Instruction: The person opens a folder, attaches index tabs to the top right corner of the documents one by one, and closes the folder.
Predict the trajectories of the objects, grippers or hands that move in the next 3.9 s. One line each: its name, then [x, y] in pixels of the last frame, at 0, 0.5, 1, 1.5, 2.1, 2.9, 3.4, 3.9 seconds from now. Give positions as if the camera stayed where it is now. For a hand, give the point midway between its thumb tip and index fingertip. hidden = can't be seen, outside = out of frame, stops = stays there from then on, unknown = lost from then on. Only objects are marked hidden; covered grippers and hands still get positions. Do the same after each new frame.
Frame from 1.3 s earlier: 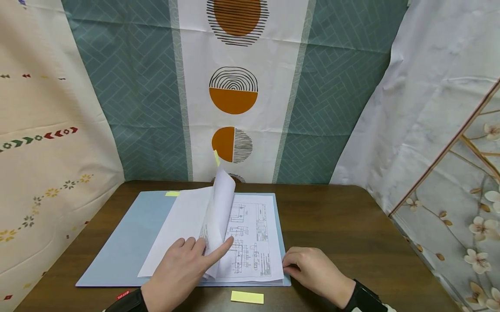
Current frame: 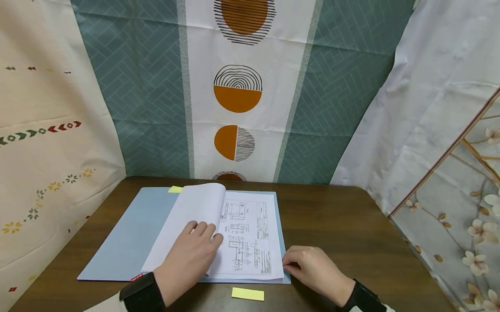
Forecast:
left hand: [212, 248] [229, 252] [229, 253] [229, 252] [229, 252] [238, 266] [241, 294] [240, 297]

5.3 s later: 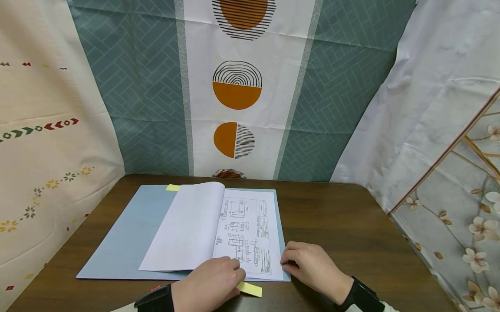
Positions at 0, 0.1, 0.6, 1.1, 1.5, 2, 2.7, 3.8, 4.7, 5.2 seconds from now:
yellow index tab pad: [249, 289] [251, 282] [250, 253] [250, 240] [249, 241] [249, 242] [253, 244] [255, 254] [249, 259] [250, 269]
single yellow index tab: hidden hidden hidden hidden hidden hidden hidden [253, 244] [257, 234] [259, 234]
left hand: [237, 290] [238, 284] [239, 257] [241, 244] [242, 245] [242, 246] [244, 248] [245, 257] [241, 262] [243, 273]
right hand: [280, 269] [280, 269] [277, 263] [257, 246] [254, 246] [256, 247] [256, 245] [257, 244] [266, 238] [268, 238]

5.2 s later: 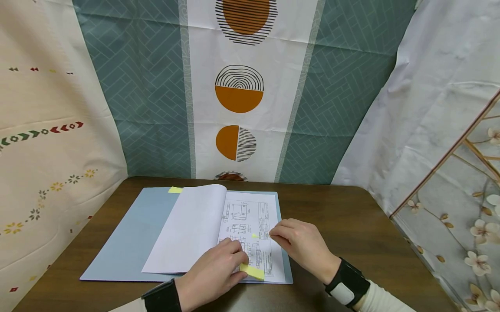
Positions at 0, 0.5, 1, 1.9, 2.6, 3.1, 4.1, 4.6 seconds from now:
yellow index tab pad: [252, 271] [251, 291] [249, 297] stops
single yellow index tab: [261, 236] [261, 236] [261, 236] [265, 232] [277, 203] [274, 197] stops
left hand: [245, 275] [243, 294] [237, 300] [236, 250] stops
right hand: [269, 240] [269, 240] [269, 240] [273, 234] [279, 203] [276, 195] [277, 199] [277, 201]

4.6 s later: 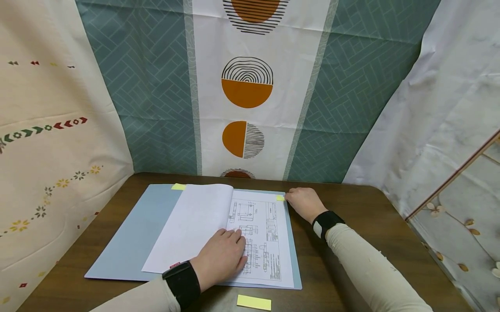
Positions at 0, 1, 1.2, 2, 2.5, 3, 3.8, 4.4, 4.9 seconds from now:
left hand: [243, 253] [248, 242] [264, 228] [281, 212] [277, 206] [282, 213] [271, 210] [268, 247] [262, 284]
right hand: [286, 200] [286, 204] [286, 204] [286, 204] [287, 204] [287, 204] [287, 204] [286, 211] [286, 236]

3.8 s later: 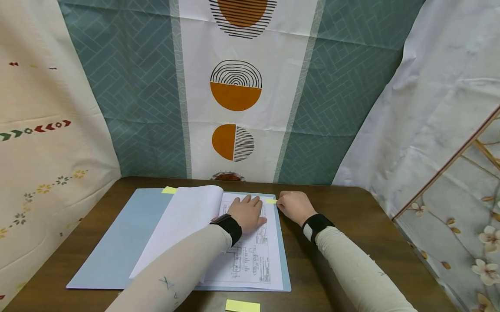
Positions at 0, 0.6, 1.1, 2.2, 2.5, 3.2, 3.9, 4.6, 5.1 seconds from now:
white sheet with technical drawing: [251, 243] [251, 243] [251, 243] [251, 243] [251, 243] [240, 253] [241, 250] [245, 244] [224, 224]
single yellow index tab: [273, 201] [275, 204] [277, 204] [277, 204] [277, 204] [277, 204] [277, 204] [278, 203] [227, 165]
left hand: [261, 212] [257, 250] [251, 287] [252, 293] [249, 288] [250, 289] [243, 275] [233, 260] [200, 259]
right hand: [277, 206] [276, 213] [276, 238] [276, 272] [279, 275] stops

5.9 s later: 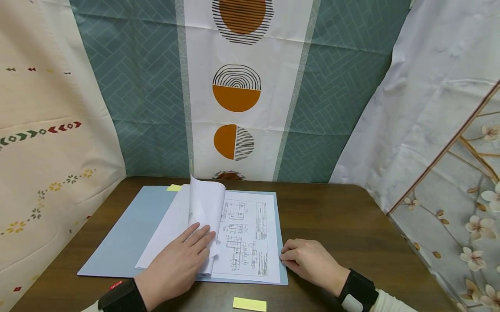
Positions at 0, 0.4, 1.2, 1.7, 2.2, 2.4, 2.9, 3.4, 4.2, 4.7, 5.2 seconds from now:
white sheet with technical drawing: [205, 215] [190, 215] [184, 222] stops
left hand: [202, 255] [208, 252] [215, 245] [216, 240] [215, 238] [218, 238] [237, 258] [241, 289] [237, 304] [237, 303] [241, 298]

